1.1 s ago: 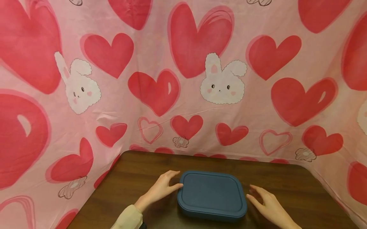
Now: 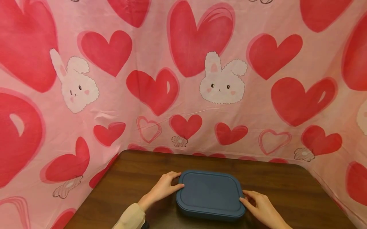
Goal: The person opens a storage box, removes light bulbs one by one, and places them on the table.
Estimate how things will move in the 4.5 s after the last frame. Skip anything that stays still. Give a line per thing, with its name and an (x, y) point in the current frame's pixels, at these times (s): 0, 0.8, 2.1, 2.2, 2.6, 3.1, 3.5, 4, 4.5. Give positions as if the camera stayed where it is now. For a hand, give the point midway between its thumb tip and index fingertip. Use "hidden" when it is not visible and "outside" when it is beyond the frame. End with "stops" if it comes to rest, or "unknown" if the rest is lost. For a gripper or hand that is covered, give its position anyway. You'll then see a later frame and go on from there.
blue storage box lid: (210, 192) (210, 192) (207, 189) (207, 189) (203, 188) (193, 186) (183, 185) (171, 184) (156, 184)
left hand: (183, 182) (183, 182) (181, 177) (180, 177) (175, 176) (166, 174) (157, 174) (145, 173) (131, 174)
right hand: (241, 198) (241, 198) (239, 195) (238, 195) (234, 194) (223, 193) (213, 191) (201, 191) (185, 192)

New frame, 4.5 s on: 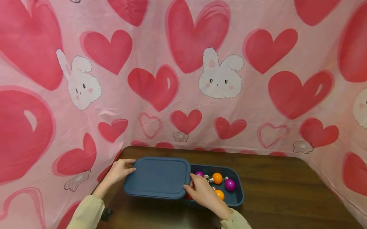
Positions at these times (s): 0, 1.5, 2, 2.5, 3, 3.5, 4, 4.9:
blue storage box lid: (158, 177) (137, 181) (137, 186) stops
left hand: (134, 167) (114, 171) (115, 176) (115, 177) (115, 177) (116, 179) (115, 179) (136, 167)
right hand: (186, 183) (160, 189) (159, 194) (160, 197) (160, 197) (160, 196) (160, 197) (155, 192)

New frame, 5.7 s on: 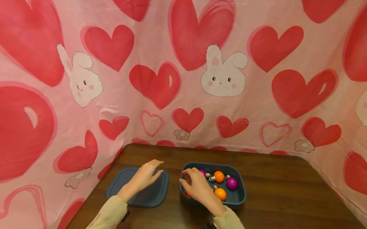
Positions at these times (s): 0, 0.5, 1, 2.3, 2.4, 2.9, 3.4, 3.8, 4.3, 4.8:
orange light bulb: (220, 194) (220, 194) (220, 194) (220, 194) (220, 194) (219, 195) (218, 196) (218, 195) (218, 192) (223, 184)
left hand: (162, 168) (173, 174) (181, 176) unknown
right hand: (180, 181) (198, 181) (210, 184) (220, 194) (220, 194) (220, 197) (218, 198) (218, 198) (217, 195) (223, 187)

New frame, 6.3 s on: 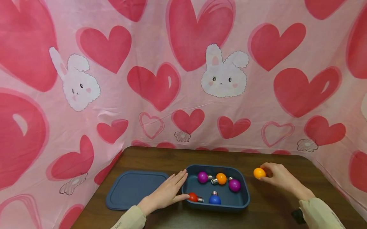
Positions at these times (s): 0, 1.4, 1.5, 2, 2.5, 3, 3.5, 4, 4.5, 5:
orange light bulb: (260, 173) (266, 180) stops
right hand: (261, 177) (268, 182) (268, 182) (268, 182) (270, 184) (272, 187) (272, 188) (272, 187) (273, 185) (271, 181)

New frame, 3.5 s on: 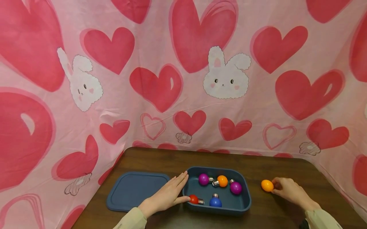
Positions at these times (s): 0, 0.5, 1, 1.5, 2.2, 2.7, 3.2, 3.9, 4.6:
right hand: (273, 191) (274, 190) (275, 188) (272, 183) (257, 180) (241, 185) (227, 196) (217, 203) (218, 206)

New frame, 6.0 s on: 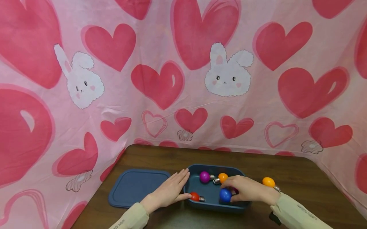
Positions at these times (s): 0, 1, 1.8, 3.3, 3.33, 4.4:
blue light bulb: (226, 195) (248, 176) (264, 172) (282, 181) stops
right hand: (225, 198) (248, 180) (265, 176) (286, 182) stops

